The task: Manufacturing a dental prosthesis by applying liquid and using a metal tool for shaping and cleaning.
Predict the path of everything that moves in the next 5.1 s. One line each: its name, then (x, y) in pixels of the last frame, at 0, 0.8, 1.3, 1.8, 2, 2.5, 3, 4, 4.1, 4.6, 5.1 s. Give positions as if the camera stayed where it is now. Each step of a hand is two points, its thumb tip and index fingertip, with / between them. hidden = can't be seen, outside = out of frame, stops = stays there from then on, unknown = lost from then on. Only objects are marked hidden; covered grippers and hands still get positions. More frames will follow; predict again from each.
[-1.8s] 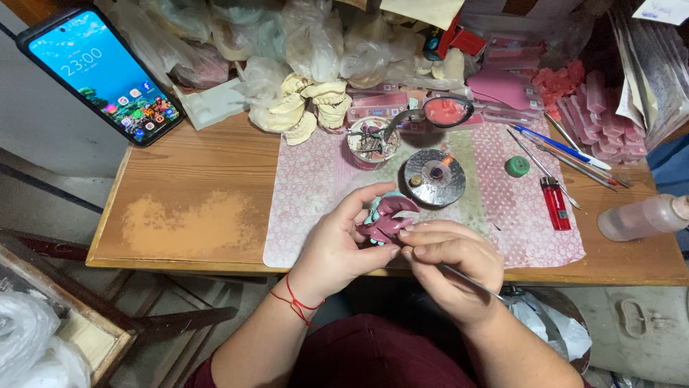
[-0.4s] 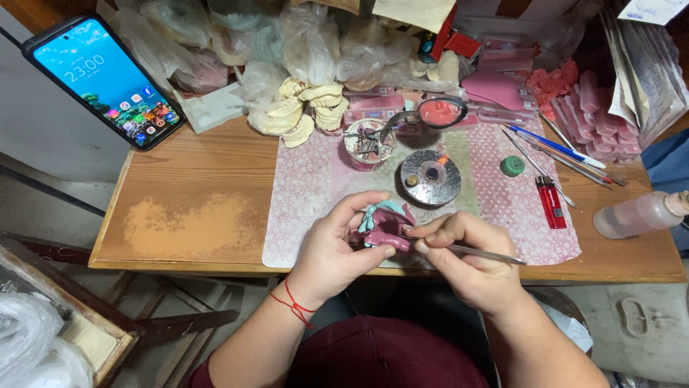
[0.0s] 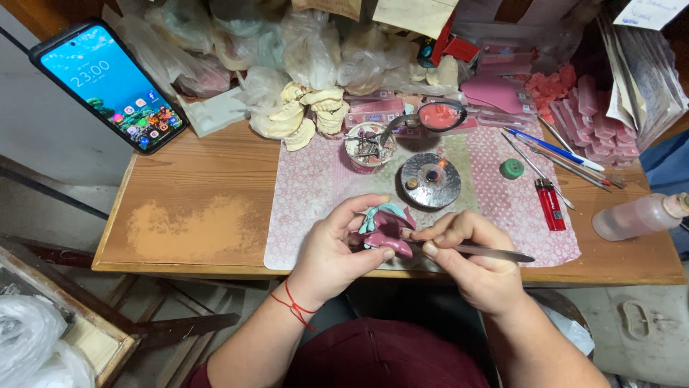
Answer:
teal dental cast with pink wax: (384, 228) (385, 230) (376, 227) (365, 217) (379, 216) (390, 227) (428, 234) (402, 211) (401, 211) (403, 203) (398, 200)
metal scalpel: (476, 251) (476, 254) (467, 266) (493, 265) (506, 279) (480, 284) (509, 269) outside (653, 260) (524, 292) (478, 284)
translucent plastic alcohol torch bottle: (638, 217) (638, 217) (638, 217) (638, 217) (638, 217) (638, 217) (638, 217) (638, 217) (646, 220) (494, 243) (440, 248)
left hand: (394, 255)/(386, 201) (390, 256)/(380, 203) (382, 255)/(368, 200) (379, 244)/(350, 188) (396, 240)/(369, 195) (369, 212)/(380, 202) (410, 247)/(410, 221) (391, 229)/(400, 218) (392, 229)/(401, 217) (397, 225)/(403, 205) (395, 222)/(399, 202)
right hand: (418, 248)/(433, 249) (437, 252)/(452, 252) (441, 262)/(454, 261) (459, 255)/(472, 252) (476, 260)/(444, 223) (406, 277)/(449, 259) (451, 232)/(480, 249) (661, 231)/outside (615, 221)/(673, 242) (473, 264)/(522, 259) (426, 271)/(472, 265)

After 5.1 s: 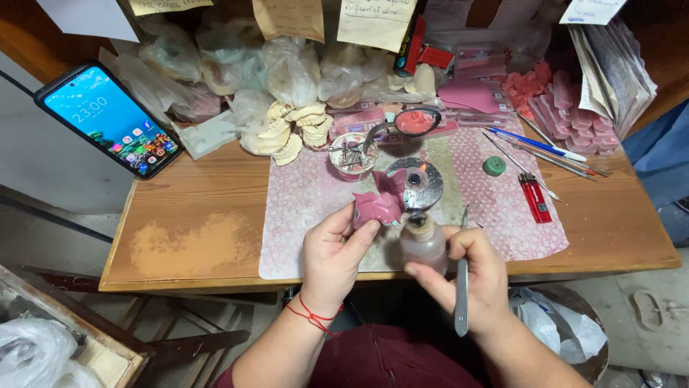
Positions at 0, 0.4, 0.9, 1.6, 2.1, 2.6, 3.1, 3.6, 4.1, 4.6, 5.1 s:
teal dental cast with pink wax: (379, 203) (381, 202) (382, 203) (376, 217) (382, 229) (382, 224) (369, 214) stops
metal scalpel: (462, 278) (445, 280) (447, 281) (539, 270) (634, 242) (563, 300) (435, 264) (412, 243) (415, 239) (414, 243) (416, 253)
translucent plastic alcohol torch bottle: (423, 246) (404, 248) (406, 248) (505, 222) (615, 199) (608, 196) stops
left hand: (377, 224)/(381, 204) (380, 226)/(379, 206) (381, 228)/(375, 202) (368, 233)/(369, 209) (363, 227)/(376, 216) (364, 224)/(373, 211) (354, 220)/(358, 200) stops
right hand: (412, 269)/(455, 260) (394, 274)/(438, 269) (397, 272)/(440, 272) (490, 237)/(537, 237) (595, 206)/(644, 219) (531, 261)/(520, 248) (393, 241)/(392, 232) (371, 226)/(384, 230) (373, 224)/(386, 227) (374, 225)/(388, 232) (371, 228)/(384, 240)

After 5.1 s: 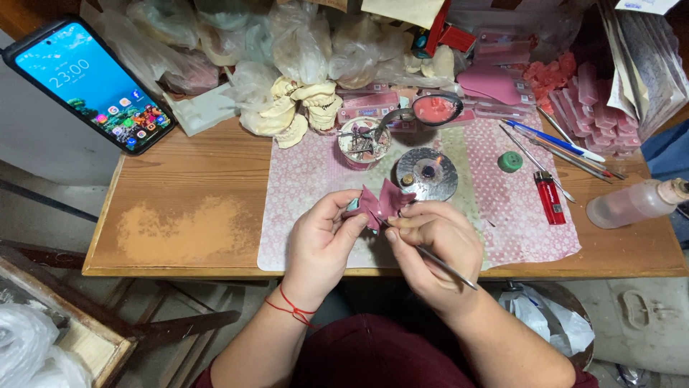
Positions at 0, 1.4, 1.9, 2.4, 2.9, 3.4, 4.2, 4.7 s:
teal dental cast with pink wax: (378, 206) (378, 208) (385, 210) (386, 218) (388, 225) (387, 257) (395, 269) (392, 256)
metal scalpel: (433, 257) (440, 262) (446, 266) (445, 255) (447, 255) (447, 236) (436, 260) (428, 246)
left hand: (366, 218)/(365, 193) (363, 218)/(365, 197) (371, 220)/(373, 200) (377, 226)/(382, 206) (378, 226)/(387, 205) (379, 241)/(384, 227) (390, 250)/(395, 237) (388, 264)/(401, 219)
right hand: (385, 226)/(399, 240) (397, 241)/(405, 250) (404, 247)/(410, 254) (407, 252)/(425, 256) (408, 259)/(416, 260) (391, 252)/(413, 224) (394, 252)/(412, 241) (397, 247)/(411, 230)

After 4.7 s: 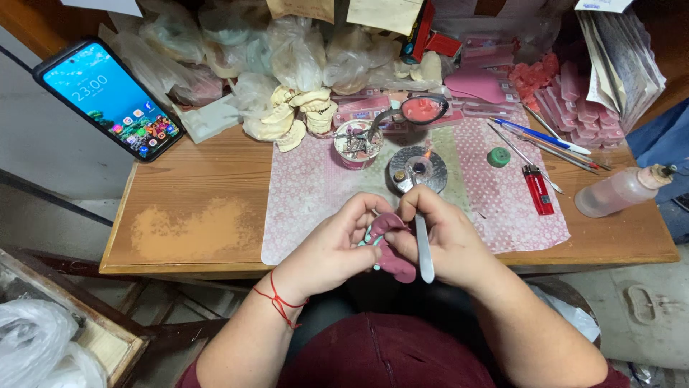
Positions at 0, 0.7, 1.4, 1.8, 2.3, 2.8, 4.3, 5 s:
teal dental cast with pink wax: (388, 247) (387, 247) (388, 247) (386, 268) (385, 248) (412, 240) (404, 249) (412, 257)
metal scalpel: (422, 237) (434, 246) (433, 244) (444, 262) (525, 213) (485, 245) (471, 265) (491, 273)
left hand: (383, 254)/(395, 212) (382, 252)/(395, 213) (388, 234)/(392, 222) (391, 253)/(397, 242) (372, 236)/(368, 226) (399, 243)/(384, 226) (413, 267)/(399, 253) (388, 231)/(394, 179)
right hand: (393, 239)/(405, 223) (391, 238)/(419, 229) (395, 233)/(424, 240) (408, 248)/(425, 256) (502, 192)/(532, 202) (437, 233)/(476, 236) (425, 269)/(459, 266) (438, 263)/(481, 275)

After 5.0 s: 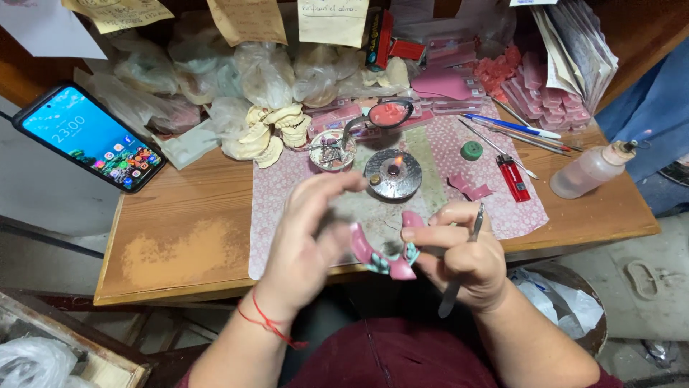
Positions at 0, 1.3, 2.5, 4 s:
teal dental cast with pink wax: (388, 254) (389, 257) (348, 215) (346, 225)
translucent plastic alcohol torch bottle: (590, 170) (590, 170) (415, 250) (424, 249)
left hand: (351, 231)/(359, 182) (394, 270)/(414, 243) (329, 201)/(343, 174) (330, 212)/(341, 185)
right hand: (414, 258)/(454, 265) (416, 257)/(437, 271) (410, 274)/(444, 259) (421, 267)/(458, 264)

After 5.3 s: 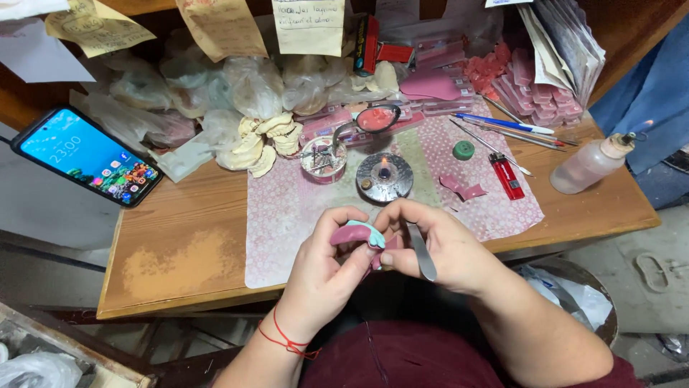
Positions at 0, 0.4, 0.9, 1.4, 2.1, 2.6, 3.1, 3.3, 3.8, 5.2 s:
teal dental cast with pink wax: (361, 241) (360, 258) (351, 256) (345, 256) (339, 254) (339, 259) (339, 260) (337, 257) (335, 256) (323, 255)
metal scalpel: (420, 248) (417, 254) (409, 260) (397, 256) (439, 270) (425, 290) (425, 289) (421, 284) (423, 289) (423, 265)
left hand: (372, 249)/(364, 222) (369, 262)/(364, 237) (367, 260)/(355, 229) (359, 259)/(343, 233) (349, 252)/(331, 230) (353, 259)/(333, 237) (351, 259)/(336, 240) (348, 257)/(333, 239) (348, 257)/(330, 237) (334, 252)/(312, 237)
right hand: (378, 260)/(376, 235) (381, 268)/(382, 254) (376, 253)/(373, 248) (370, 256)/(372, 238) (405, 264)/(396, 241) (376, 276)/(389, 277) (374, 272)/(390, 276) (370, 266)/(386, 273) (374, 271)/(392, 280) (386, 258)/(398, 260)

